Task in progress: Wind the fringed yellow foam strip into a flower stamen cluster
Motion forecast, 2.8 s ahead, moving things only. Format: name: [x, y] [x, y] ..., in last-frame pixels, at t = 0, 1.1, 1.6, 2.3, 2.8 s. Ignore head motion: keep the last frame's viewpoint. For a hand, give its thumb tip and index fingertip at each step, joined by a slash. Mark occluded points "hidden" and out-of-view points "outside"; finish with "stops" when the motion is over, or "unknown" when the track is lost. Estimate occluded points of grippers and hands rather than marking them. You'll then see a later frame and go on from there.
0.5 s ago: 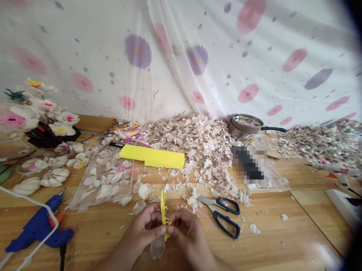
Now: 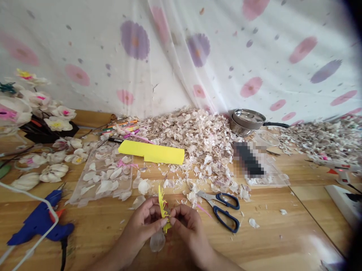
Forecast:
fringed yellow foam strip: [163, 209] [162, 209] [166, 221] [162, 210] [167, 219]
left hand: [169, 216]/[166, 203] [169, 218]/[165, 204] [164, 226]/[165, 218] [167, 218]/[165, 200] [166, 227]/[165, 217]
right hand: [169, 217]/[171, 222] [172, 218]/[169, 228] [170, 227]/[175, 233] [169, 220]/[168, 229] [168, 219]/[168, 238]

